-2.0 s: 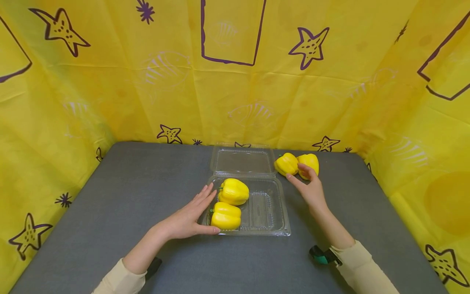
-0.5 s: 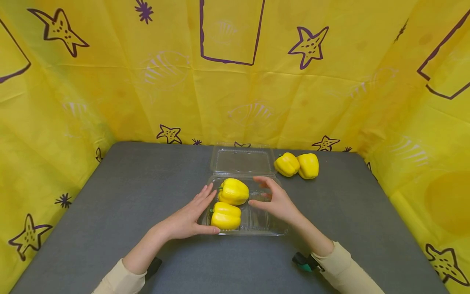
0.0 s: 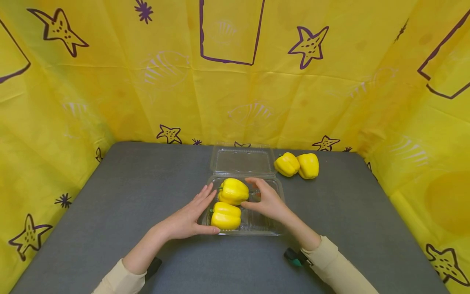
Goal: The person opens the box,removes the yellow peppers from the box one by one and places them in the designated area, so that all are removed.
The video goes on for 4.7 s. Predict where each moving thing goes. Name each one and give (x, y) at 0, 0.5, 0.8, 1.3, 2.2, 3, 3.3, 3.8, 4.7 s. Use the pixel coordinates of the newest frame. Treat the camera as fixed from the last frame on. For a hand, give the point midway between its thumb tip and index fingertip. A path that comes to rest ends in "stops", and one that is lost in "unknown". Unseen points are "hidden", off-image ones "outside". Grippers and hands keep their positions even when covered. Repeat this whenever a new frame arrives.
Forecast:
yellow bell pepper: (234, 192) (234, 192) (233, 192) (233, 192) (231, 190) (232, 189) (233, 189) (239, 186) (264, 179)
right hand: (241, 193) (238, 194) (237, 193) (237, 193) (233, 189) (234, 189) (234, 189) (241, 186) (267, 179)

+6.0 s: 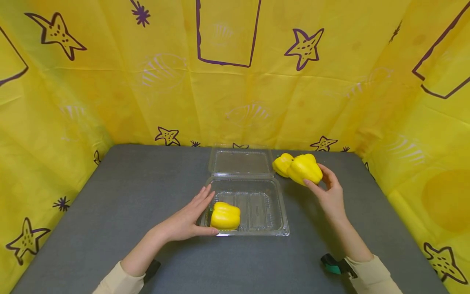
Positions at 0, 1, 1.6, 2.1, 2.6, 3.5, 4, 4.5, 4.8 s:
yellow bell pepper: (305, 170) (328, 169) (335, 170) (332, 170) (329, 172) stops
right hand: (311, 172) (335, 171) (342, 172) (339, 172) (334, 173) (335, 173) (339, 168) (323, 164) (309, 165)

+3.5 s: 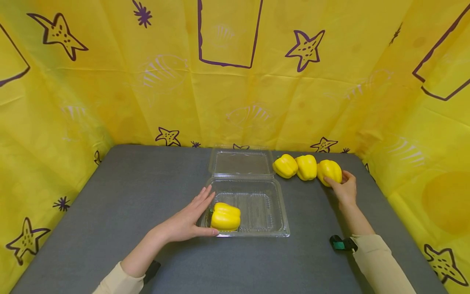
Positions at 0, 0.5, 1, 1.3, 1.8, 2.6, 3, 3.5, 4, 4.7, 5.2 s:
right hand: (335, 174) (339, 169) (324, 165) (309, 166) (290, 172) (262, 185) (248, 193) (233, 206) (225, 214) (222, 218) (222, 218)

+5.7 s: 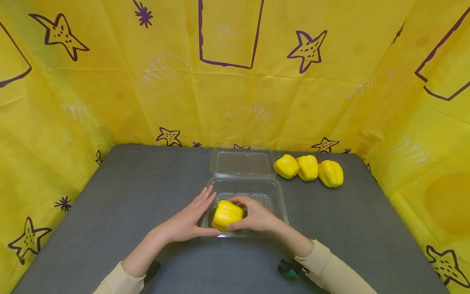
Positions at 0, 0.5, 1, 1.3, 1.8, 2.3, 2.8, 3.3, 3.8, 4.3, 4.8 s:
yellow bell pepper: (228, 216) (233, 210) (242, 202) (251, 197) (266, 192) (282, 190) (296, 189) (307, 189) (323, 189) (338, 188) (351, 187)
right hand: (224, 216) (230, 210) (242, 201) (251, 196) (266, 192) (283, 190) (299, 187) (312, 186) (328, 187) (342, 188) (355, 187)

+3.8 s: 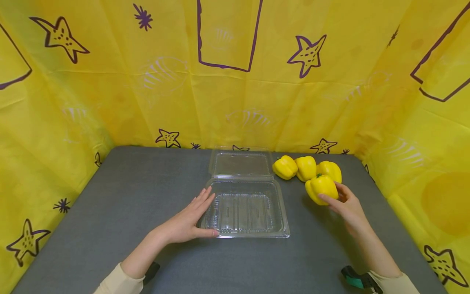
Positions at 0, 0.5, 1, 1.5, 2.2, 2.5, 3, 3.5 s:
yellow bell pepper: (322, 189) (336, 189) (349, 188) (355, 186) (355, 184) stops
right hand: (327, 188) (340, 189) (353, 187) (359, 185) (358, 183) stops

